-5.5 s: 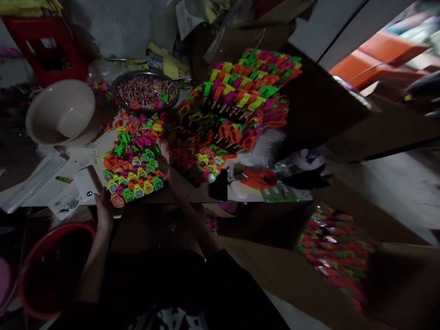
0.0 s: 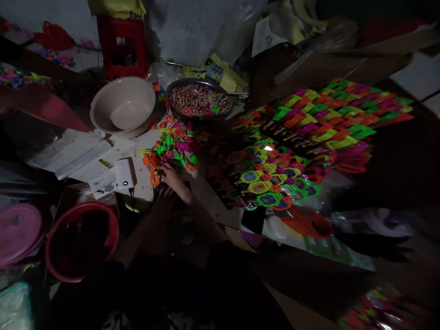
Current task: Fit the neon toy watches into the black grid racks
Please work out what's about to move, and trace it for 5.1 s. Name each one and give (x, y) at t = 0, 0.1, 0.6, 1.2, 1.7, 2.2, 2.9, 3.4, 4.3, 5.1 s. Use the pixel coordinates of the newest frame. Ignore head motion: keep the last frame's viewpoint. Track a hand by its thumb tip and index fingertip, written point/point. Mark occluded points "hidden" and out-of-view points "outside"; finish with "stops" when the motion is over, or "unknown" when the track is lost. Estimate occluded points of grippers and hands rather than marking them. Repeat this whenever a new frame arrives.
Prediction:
orange toy watch: (162, 169) (163, 167) (164, 175) (160, 176) (160, 174) (162, 172) (166, 176) stops
left hand: (180, 211)/(178, 194) (180, 211)/(178, 194) (178, 210)/(176, 194) (178, 209)/(175, 194) (180, 210)/(177, 192) (178, 210)/(177, 193) (179, 211)/(178, 193) (158, 187)/(152, 180) (155, 180)/(150, 178) (160, 190)/(152, 178)
right hand: (159, 173)/(155, 171) (159, 177)/(155, 174) (159, 183)/(157, 182) (157, 184)/(154, 182) (157, 175)/(155, 174) (159, 173)/(158, 169) (169, 176)/(163, 172) (164, 178)/(159, 171) (161, 178)/(158, 172) (170, 172)/(168, 167)

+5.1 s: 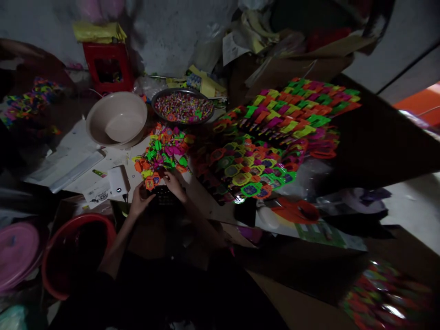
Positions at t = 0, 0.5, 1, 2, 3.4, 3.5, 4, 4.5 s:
orange toy watch: (157, 180) (159, 179) (179, 179) (167, 186) (160, 184) stops
left hand: (153, 194)/(145, 183) (157, 191)/(153, 189) (157, 189)/(154, 188) (157, 190)/(155, 189) (153, 192)/(150, 192) (153, 192)/(150, 190) (163, 192)/(160, 186) (163, 191)/(159, 183)
right hand: (163, 176)/(160, 171) (162, 179)/(161, 173) (173, 182)/(176, 173) (160, 193)/(159, 192) (159, 194)/(156, 191) (160, 194)/(155, 190) unknown

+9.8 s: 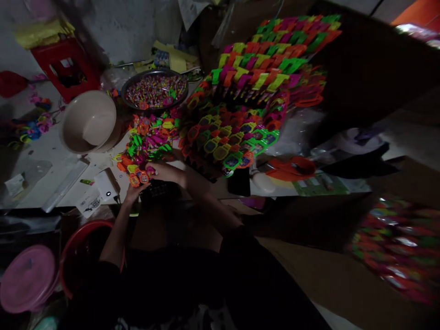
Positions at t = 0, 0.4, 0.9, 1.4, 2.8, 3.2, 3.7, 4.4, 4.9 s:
orange toy watch: hidden hidden hidden hidden hidden (170, 159) (175, 169) (167, 176) (160, 177)
left hand: (149, 184)/(145, 176) (150, 185)/(145, 177) (146, 188)/(145, 184) (149, 188)/(140, 182) (148, 184)/(145, 187) (146, 189)/(143, 185) (155, 199)/(153, 192) (162, 204)/(157, 194) (161, 209)/(160, 195)
right hand: (150, 176)/(144, 172) (145, 179)/(144, 174) (149, 181)/(144, 175) (149, 181)/(145, 176) (175, 183)/(175, 180) (169, 163)/(169, 158) (169, 171)/(167, 167) (160, 187)/(160, 186) (157, 185)/(157, 183)

